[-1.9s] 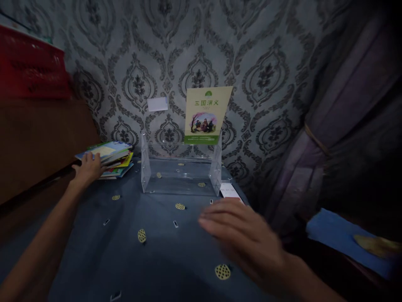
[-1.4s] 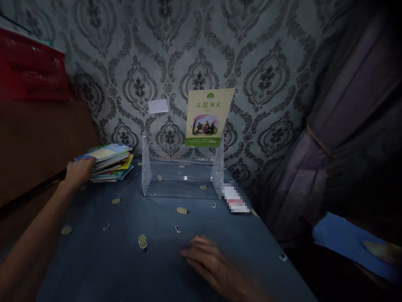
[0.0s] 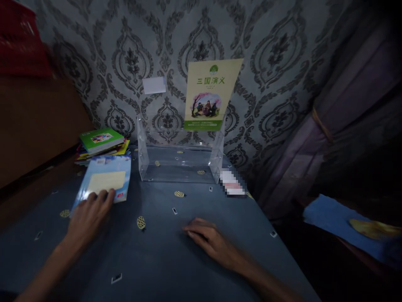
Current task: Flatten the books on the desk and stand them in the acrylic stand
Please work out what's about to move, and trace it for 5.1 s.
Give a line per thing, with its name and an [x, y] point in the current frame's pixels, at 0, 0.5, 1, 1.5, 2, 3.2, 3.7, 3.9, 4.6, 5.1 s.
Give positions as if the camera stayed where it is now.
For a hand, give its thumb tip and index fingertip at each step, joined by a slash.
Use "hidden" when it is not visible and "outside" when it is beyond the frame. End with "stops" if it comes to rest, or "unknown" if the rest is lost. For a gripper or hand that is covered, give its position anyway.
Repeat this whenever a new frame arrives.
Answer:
blue fairy-tale paperback book: [104, 183] [117, 204] [117, 220] [157, 235] [205, 236] stops
left hand: [103, 205]/[114, 193] [117, 186]/[115, 180] [118, 194]/[117, 188] [155, 205]/[153, 194] [190, 202]/[193, 194] [185, 199]/[186, 191] [164, 194]/[163, 184] [141, 196]/[138, 185] [178, 203]/[181, 190] [183, 208]/[187, 198]
right hand: [189, 233]/[180, 232] [188, 233]/[179, 232] [187, 232]/[179, 231] [189, 224]/[183, 212] [196, 214]/[190, 203] [211, 206]/[206, 196] [211, 206]/[205, 196] [210, 206]/[205, 196] [185, 209]/[177, 198] [207, 209]/[201, 197]

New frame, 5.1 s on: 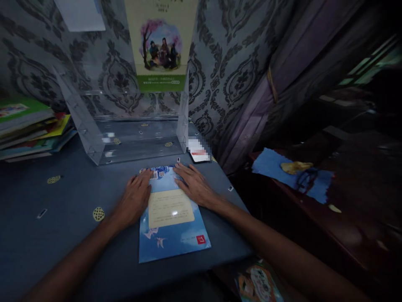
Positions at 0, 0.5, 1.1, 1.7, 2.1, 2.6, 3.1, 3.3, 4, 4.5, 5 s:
blue fairy-tale paperback book: [170, 209] [169, 201] stops
left hand: [149, 186]/[154, 174] [150, 186]/[155, 176] [149, 187]/[154, 176] [147, 179]/[153, 170] [146, 178]/[152, 168] [146, 178]/[153, 169] [147, 178]/[151, 168] [142, 176]/[148, 166] [139, 174]/[145, 165] [160, 168]/[168, 162] [171, 166]/[180, 159]
right hand: [174, 180]/[169, 170] [182, 191]/[176, 178] [201, 273]/[189, 236] [195, 238]/[185, 222] [183, 218]/[176, 201] [163, 179]/[159, 167] [167, 176]/[162, 166] [167, 176]/[161, 166] [174, 167]/[167, 160] [182, 161]/[176, 152] [183, 162]/[179, 150]

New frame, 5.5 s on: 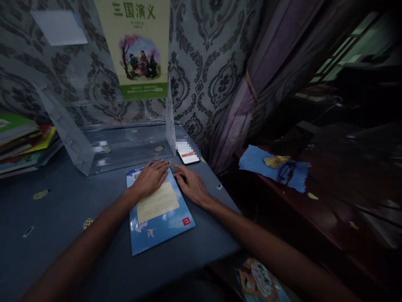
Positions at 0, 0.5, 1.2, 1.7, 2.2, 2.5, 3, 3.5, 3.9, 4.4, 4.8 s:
left hand: [165, 173]/[170, 168] [167, 180]/[174, 175] [170, 195]/[179, 189] [176, 213]/[184, 205] [183, 240]/[192, 223] [180, 253]/[191, 233] [151, 264]/[155, 224] [139, 243]/[146, 214] [125, 217]/[133, 197] [126, 273]/[143, 249] [131, 274]/[147, 253]
right hand: [176, 176]/[170, 167] [177, 181]/[168, 176] [184, 198]/[174, 194] [192, 218]/[181, 214] [202, 234]/[188, 231] [202, 236]/[188, 232] [186, 246]/[177, 218] [178, 237]/[169, 219] [136, 195]/[129, 185] [150, 261]/[135, 241] [185, 251]/[169, 230]

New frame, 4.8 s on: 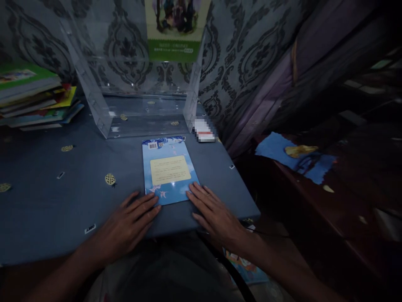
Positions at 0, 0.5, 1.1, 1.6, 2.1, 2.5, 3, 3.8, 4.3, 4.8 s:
blue fairy-tale paperback book: [170, 169] [172, 175] [179, 202] [172, 149] [163, 157] [168, 173] stops
left hand: [148, 219]/[162, 206] [155, 235]/[162, 204] [142, 245]/[163, 233] [137, 154]/[145, 158] [144, 143]/[142, 144] [145, 160]/[142, 158] [146, 151]/[152, 144] [150, 152]/[152, 146] [171, 147]/[178, 141] [181, 148]/[187, 146]
right hand: [194, 211]/[183, 192] [195, 223]/[188, 201] [217, 225]/[206, 215] [191, 156]/[187, 158] [186, 159]/[190, 169] [185, 170]/[195, 179] [148, 167]/[146, 159] [173, 148]/[171, 138] [185, 143]/[177, 133] [187, 145]/[180, 134]

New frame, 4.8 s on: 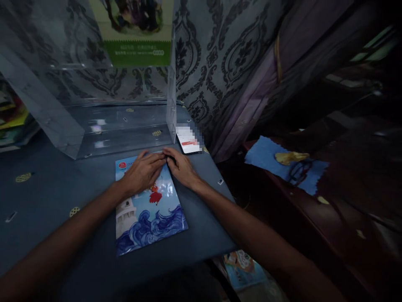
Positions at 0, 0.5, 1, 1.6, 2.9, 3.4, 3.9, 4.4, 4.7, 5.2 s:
left hand: [160, 166]/[168, 162] [163, 179]/[171, 175] [161, 190]/[173, 187] [168, 215]/[182, 209] [98, 274]/[126, 254] [95, 278]/[120, 259] [94, 279]/[118, 260] [117, 260]/[136, 244] [147, 231]/[156, 214] [163, 170]/[165, 159]
right hand: [168, 160]/[160, 148] [171, 167]/[163, 157] [179, 194]/[171, 184] [190, 231]/[177, 227] [186, 242]/[167, 234] [130, 278]/[115, 264] [183, 254]/[167, 245] [188, 249]/[169, 244] [189, 249]/[171, 246] [190, 249]/[174, 245]

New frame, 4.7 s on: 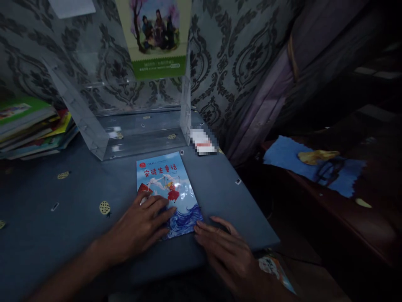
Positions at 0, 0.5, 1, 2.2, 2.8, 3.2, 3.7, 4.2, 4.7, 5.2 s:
blue fairy-tale paperback book: [167, 194] [167, 194] [167, 194] [167, 194] [167, 194] [167, 199] [137, 210] [143, 207] stops
left hand: [168, 225]/[176, 210] [180, 170]/[181, 160] [173, 169]/[178, 161] [155, 174]/[162, 166] [181, 186]/[187, 176] [173, 182]/[178, 171] [161, 193]/[159, 182] [171, 191]/[165, 192] [166, 187]/[162, 192] [166, 193]/[166, 189]
right hand: [210, 245]/[193, 239] [211, 245]/[195, 240] [190, 206]/[179, 198] [181, 158]/[170, 152] [181, 160]/[169, 154] [179, 161]/[170, 155] [177, 164]/[168, 163] [181, 159]/[173, 158] [181, 159]/[172, 156] [175, 174]/[169, 176]

